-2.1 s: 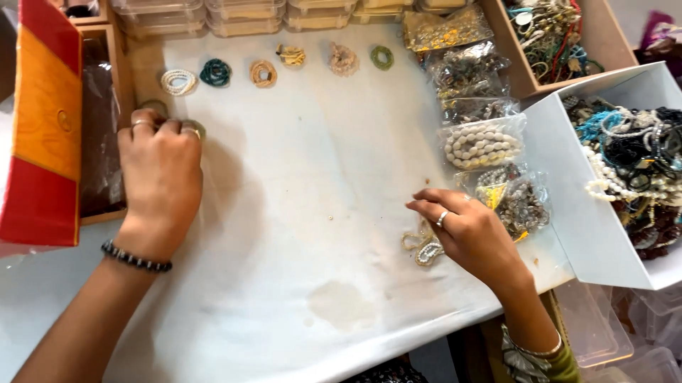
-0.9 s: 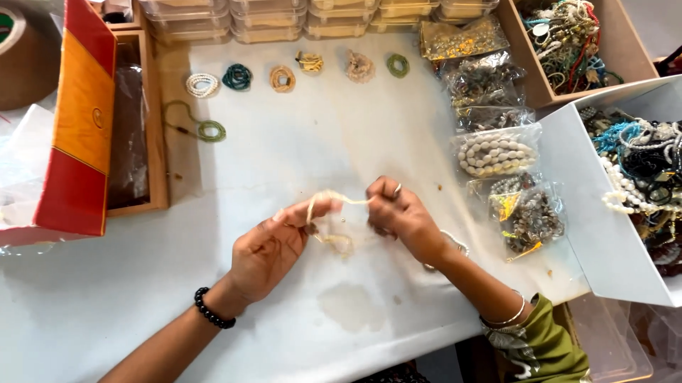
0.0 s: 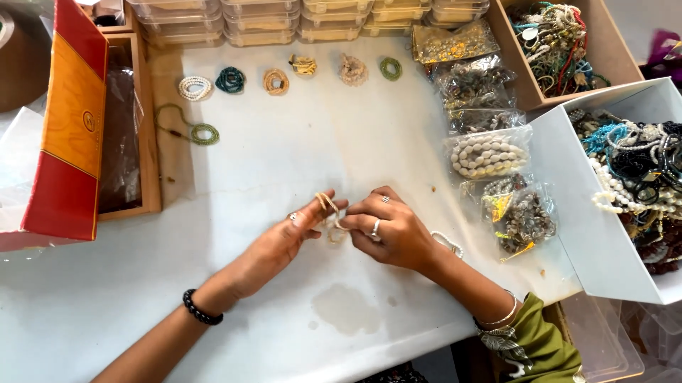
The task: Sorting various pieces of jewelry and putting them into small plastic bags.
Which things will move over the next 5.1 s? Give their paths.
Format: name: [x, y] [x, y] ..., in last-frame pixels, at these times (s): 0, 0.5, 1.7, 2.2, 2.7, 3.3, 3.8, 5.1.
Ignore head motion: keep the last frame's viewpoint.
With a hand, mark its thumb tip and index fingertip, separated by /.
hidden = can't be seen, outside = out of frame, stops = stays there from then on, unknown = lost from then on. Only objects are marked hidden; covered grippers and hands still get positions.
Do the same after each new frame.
pale gold bead strand: [331, 216] [312, 206] [284, 150] [255, 108] [249, 119] stops
white bead strand: [449, 246] [449, 246] [449, 246] [449, 246] [430, 256] [400, 245] [296, 216] [302, 221]
left hand: [292, 209]/[328, 195] [297, 212]/[322, 212] [280, 165]/[279, 155] [236, 119]/[240, 122] [242, 116]/[245, 115] [264, 118]/[269, 111] [295, 218]/[303, 214] [286, 219]/[293, 219]
right hand: [351, 228]/[343, 222] [355, 215]/[352, 212] [353, 226]/[352, 222] [456, 266]/[427, 238] [435, 260]/[428, 238] [417, 248]/[414, 235] [348, 235]/[341, 220] [424, 114]/[435, 105]

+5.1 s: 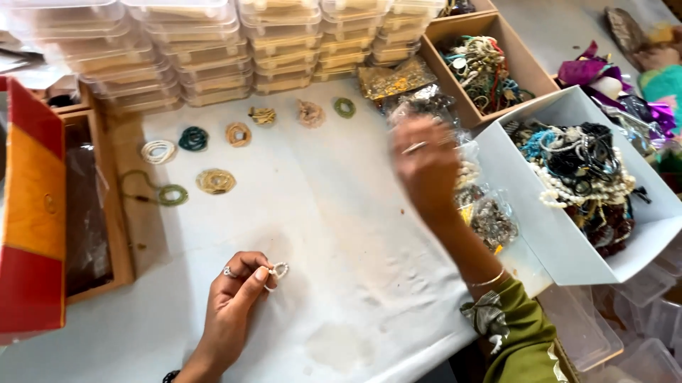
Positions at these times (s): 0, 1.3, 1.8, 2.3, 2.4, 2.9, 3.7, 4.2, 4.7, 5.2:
white bead strand: [277, 272] [299, 272] [294, 279] [281, 258] [276, 261] [238, 302] outside [244, 381] [320, 344] [342, 320]
left hand: [262, 271]/[270, 269] [275, 274]/[300, 283] [301, 295]/[303, 269] [281, 284]/[294, 265] [282, 284]/[289, 253] [289, 291]/[283, 272] [313, 330]/[318, 326] [316, 335]/[316, 332] [320, 333]/[325, 325] [324, 324]/[327, 316]
right hand: [378, 150]/[386, 141] [317, 267]/[306, 248] [309, 273]/[296, 259] [309, 272]/[294, 254] [308, 270]/[295, 257] [298, 286]/[290, 275] [142, 243]/[135, 234] [163, 251]/[170, 239] [223, 206]/[226, 213] [412, 197]/[408, 203]

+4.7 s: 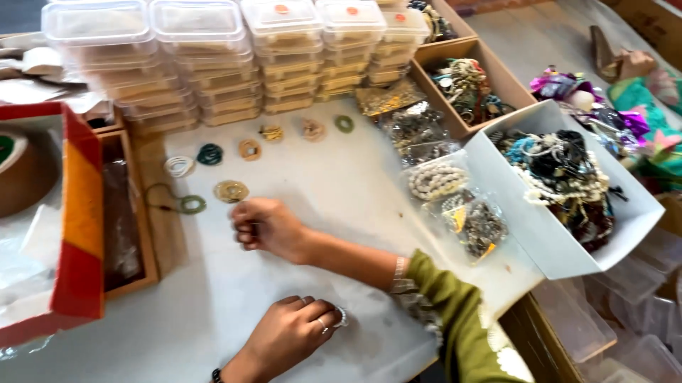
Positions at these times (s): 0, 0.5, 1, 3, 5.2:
right hand: [239, 214]/[241, 220] [410, 201]/[407, 207] [481, 107]/[480, 96] [517, 267]/[510, 266] [531, 265]/[522, 245]

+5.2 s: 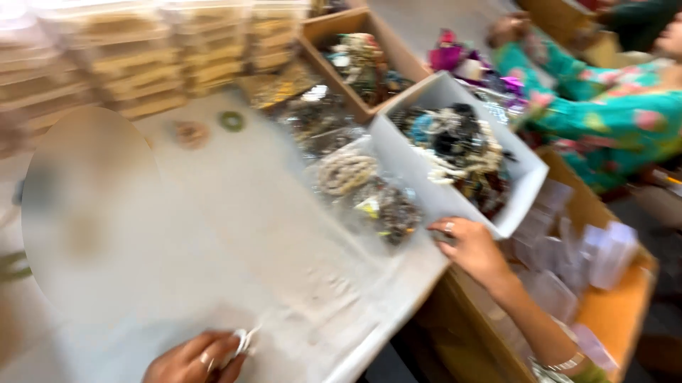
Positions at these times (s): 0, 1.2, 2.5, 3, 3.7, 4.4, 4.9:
white bead strand: hidden [191, 301] [129, 195] stops
small clear zip bag: hidden hidden outside [147, 288] [163, 271] [186, 286] [134, 298]
right hand: [441, 245]/[431, 227] [204, 310]/[199, 295] [200, 312]/[188, 301] [177, 281]/[182, 285] [184, 284]/[209, 276] [191, 282]/[202, 286] [176, 241]/[167, 243]

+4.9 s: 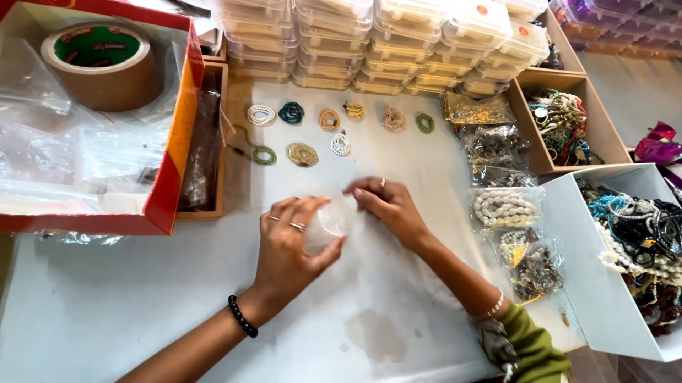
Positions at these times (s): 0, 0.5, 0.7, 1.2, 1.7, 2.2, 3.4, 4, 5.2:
pale gold bead strand: [302, 154] [291, 157] [309, 162] [321, 193] [321, 193] [304, 207] [310, 208] hidden [348, 237]
small clear zip bag: [326, 224] [292, 211] [297, 213] [310, 212] [311, 212] [304, 217] [309, 217] [305, 222] [349, 234]
left hand: [340, 240]/[325, 200] [312, 219]/[286, 185] [317, 225]/[292, 187] [326, 231]/[299, 190] [328, 232]/[297, 189] [326, 230]/[295, 190] [327, 232]/[303, 198] [324, 233]/[304, 200] [331, 234]/[347, 230]
right hand: [356, 196]/[346, 194] [302, 172]/[306, 165] [314, 168]/[314, 159] [338, 194]/[326, 194] [335, 198]/[323, 194] [318, 210]/[314, 208] [320, 201]/[312, 195] [326, 281]/[296, 230] [360, 229]/[356, 222]

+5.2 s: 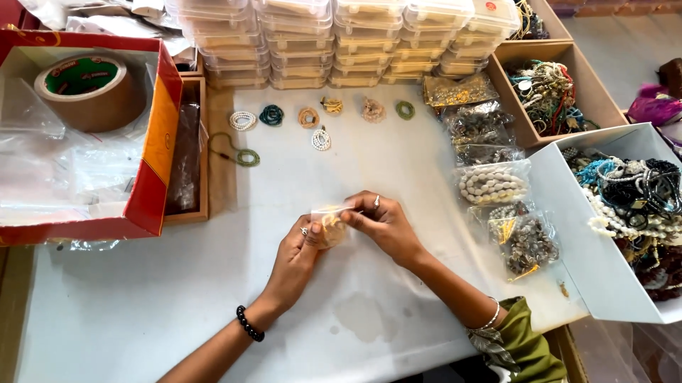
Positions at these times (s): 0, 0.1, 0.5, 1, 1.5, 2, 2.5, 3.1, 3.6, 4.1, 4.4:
pale gold bead strand: [331, 226] [335, 227] [335, 231] [380, 232] hidden hidden hidden hidden [433, 178] stops
small clear zip bag: [330, 222] [332, 224] [333, 227] [378, 224] hidden hidden hidden hidden [432, 174] stops
small clear zip bag: hidden hidden hidden hidden hidden hidden hidden [82, 121] [171, 149] [317, 231] [321, 235]
left hand: [316, 225]/[335, 222] [320, 227]/[331, 221] [316, 228]/[313, 222] [298, 222]/[312, 215] [289, 217]/[310, 221] [293, 223]/[311, 226] [123, 161]/[54, 141] [49, 110]/[34, 99] [162, 146]/[164, 133] [315, 225]/[314, 226] [316, 229]/[308, 227]
right hand: [346, 219]/[343, 213] [348, 215]/[344, 216] [348, 216]/[346, 224] [382, 198]/[377, 198] [396, 184]/[412, 148] [387, 187]/[383, 161] [405, 184]/[396, 159] [403, 187]/[393, 162] [359, 203]/[358, 180] [317, 232]/[332, 219] [328, 227]/[333, 218]

